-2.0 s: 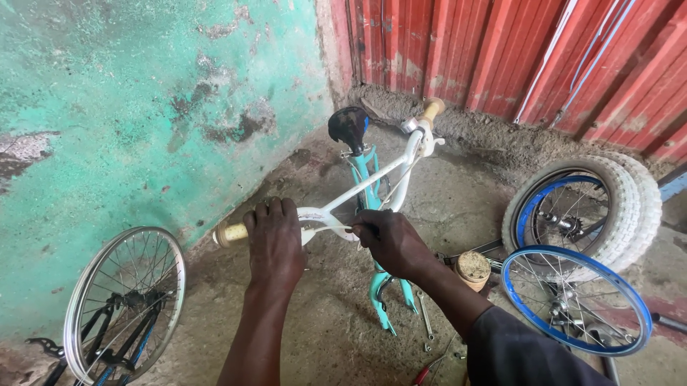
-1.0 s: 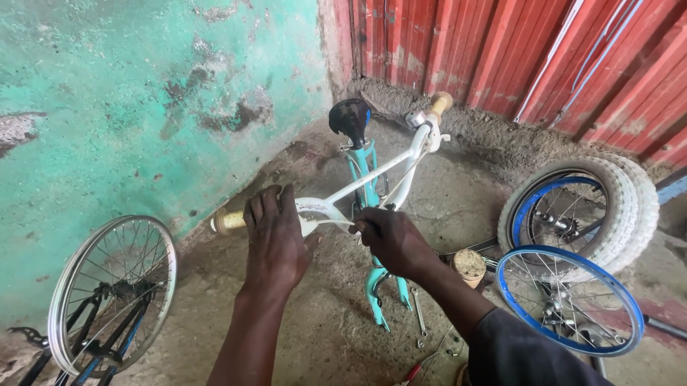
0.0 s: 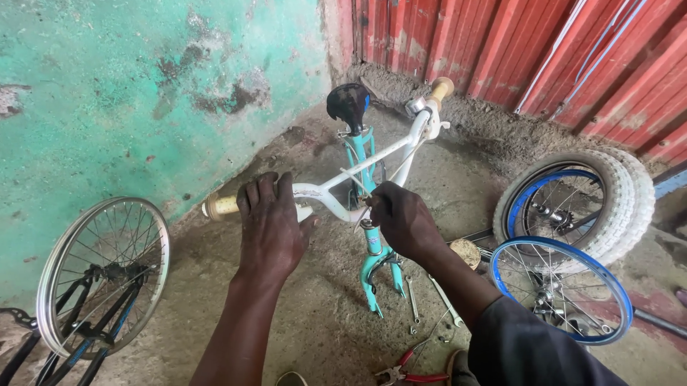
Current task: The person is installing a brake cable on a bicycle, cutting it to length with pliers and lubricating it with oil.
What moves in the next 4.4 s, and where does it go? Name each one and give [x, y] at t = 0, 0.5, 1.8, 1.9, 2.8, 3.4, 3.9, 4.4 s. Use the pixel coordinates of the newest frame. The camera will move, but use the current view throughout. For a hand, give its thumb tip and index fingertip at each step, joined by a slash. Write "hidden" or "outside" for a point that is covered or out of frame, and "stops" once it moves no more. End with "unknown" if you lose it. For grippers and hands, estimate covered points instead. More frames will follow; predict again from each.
white brake cable housing: [355, 180] [357, 181] [323, 200] [294, 192] [218, 208] [194, 195] [263, 157] [292, 202]
left hand: [313, 219]/[288, 178] [316, 219]/[288, 180] [333, 216]/[345, 209] [308, 200]/[321, 192] [218, 201]/[233, 186] [323, 210]/[341, 225] [315, 208]/[331, 208] [328, 195]/[351, 193]
right hand: [379, 199]/[370, 205] [380, 200]/[369, 209] [381, 250]/[382, 250] [387, 259]/[387, 264] [403, 251]/[399, 262] [358, 251]/[364, 264] [373, 264]/[373, 279] [387, 223]/[381, 223]

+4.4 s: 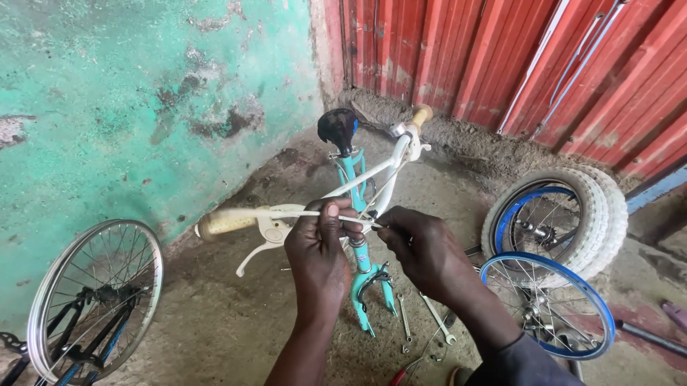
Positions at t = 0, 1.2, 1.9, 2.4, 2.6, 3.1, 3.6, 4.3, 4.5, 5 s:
white brake cable housing: [295, 213] [275, 200] [329, 206] [356, 246] [366, 312] [344, 350] hidden hidden hidden hidden
left hand: [328, 207]/[350, 205] [350, 218]/[359, 246] [278, 202]/[295, 199] [290, 212]/[300, 202] [339, 254]/[341, 262] [347, 274]/[330, 267] [356, 275]/[344, 267] [354, 310]/[373, 313] [374, 307]/[371, 301] [386, 272]/[376, 260]
right hand: [384, 233]/[378, 233] [381, 250]/[375, 256] [428, 216]/[426, 211] [447, 243]/[443, 234] [434, 283]/[430, 279] [403, 343]/[408, 338] [377, 351]/[382, 357] [425, 270]/[417, 273] [430, 262]/[426, 268] [429, 206]/[438, 183]

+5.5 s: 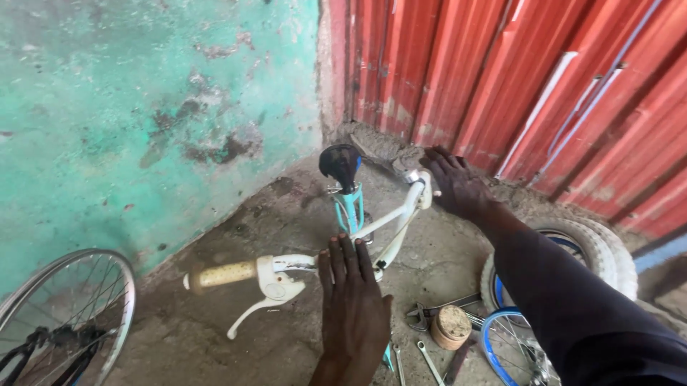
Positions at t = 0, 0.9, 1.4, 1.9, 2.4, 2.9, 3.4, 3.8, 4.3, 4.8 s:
turquoise bicycle frame with white handlebar: [356, 241] [348, 246] [344, 247] [357, 265] [359, 273] [359, 273] [361, 274] [361, 274] [372, 274] [371, 276]
left hand: [392, 300]/[357, 245] [400, 301]/[364, 262] [399, 301]/[366, 266] [375, 280]/[366, 265] [343, 374]/[334, 363] [320, 270]/[319, 269] [297, 260]/[276, 246] [301, 249]/[296, 238] [314, 258]/[308, 228] [316, 254]/[309, 225]
right hand: [427, 203]/[424, 159] [432, 186]/[424, 167] [442, 209]/[440, 165] [428, 286]/[424, 285] [430, 309]/[429, 307] [426, 307]/[429, 302] [415, 290]/[416, 286] [358, 260]/[364, 230] [362, 238]/[372, 235] [364, 235]/[373, 234]

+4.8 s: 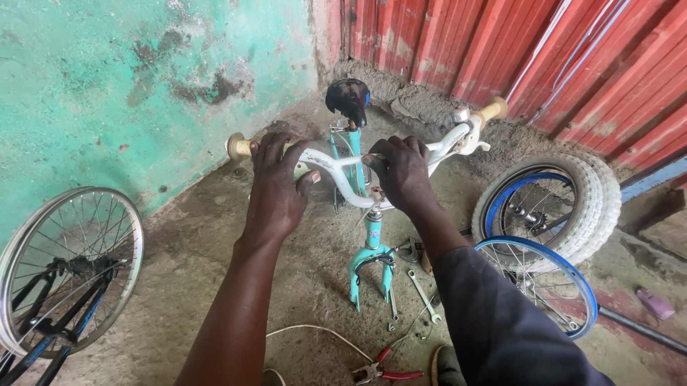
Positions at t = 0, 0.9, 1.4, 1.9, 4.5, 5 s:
turquoise bicycle frame with white handlebar: [370, 197] [370, 196] [377, 196] [356, 199] hidden hidden
left hand: [315, 172]/[308, 144] [310, 172]/[304, 147] [321, 155]/[309, 134] [458, 210]/[450, 154] unknown
right hand: [363, 156]/[372, 157] [386, 169]/[387, 151] [413, 156]/[418, 153] [407, 167]/[384, 158] outside [599, 363]/[598, 365]

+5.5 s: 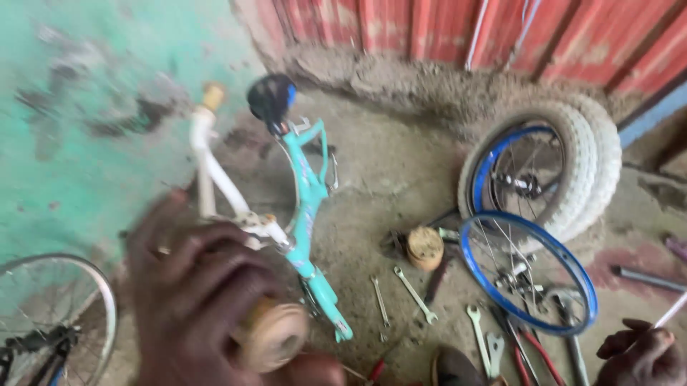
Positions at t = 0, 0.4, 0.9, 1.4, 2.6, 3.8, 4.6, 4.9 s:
turquoise bicycle frame with white handlebar: [295, 231] [207, 262] [170, 267] [187, 256] [203, 271] [296, 224] [282, 235] [285, 234]
small silver wrench: [671, 311] [313, 267] [267, 251] hidden [375, 329] stops
left hand: [329, 320]/[278, 291] [154, 379]/outside [183, 382]/outside [225, 351]/[204, 385] [239, 360]/outside [236, 168]/[197, 148] [228, 202]/[201, 181] [223, 194]/[201, 162]
right hand: [640, 326]/[624, 335] [347, 277]/[346, 273] [303, 264]/[305, 256] [304, 240]/[312, 243] [366, 270]/[368, 265] [292, 223]/[289, 214] [307, 219]/[291, 215] [300, 223]/[294, 215]

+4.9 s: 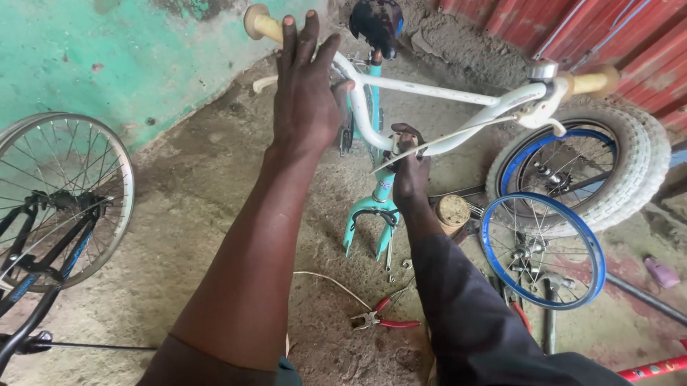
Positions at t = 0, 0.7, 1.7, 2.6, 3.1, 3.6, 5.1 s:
turquoise bicycle frame with white handlebar: [383, 145] [370, 136] [356, 135] [358, 142] stops
left hand: [345, 83]/[336, 40] [314, 90]/[284, 59] [316, 105]/[287, 101] [363, 161]/[351, 160] [342, 232]/[327, 219] [349, 247]/[338, 233] [346, 236]/[330, 228]
right hand: [407, 136]/[392, 129] [381, 131]/[361, 128] [373, 132]/[353, 132] [423, 220]/[414, 219] [424, 196]/[416, 176] [431, 209]/[423, 191] [487, 183]/[473, 170]

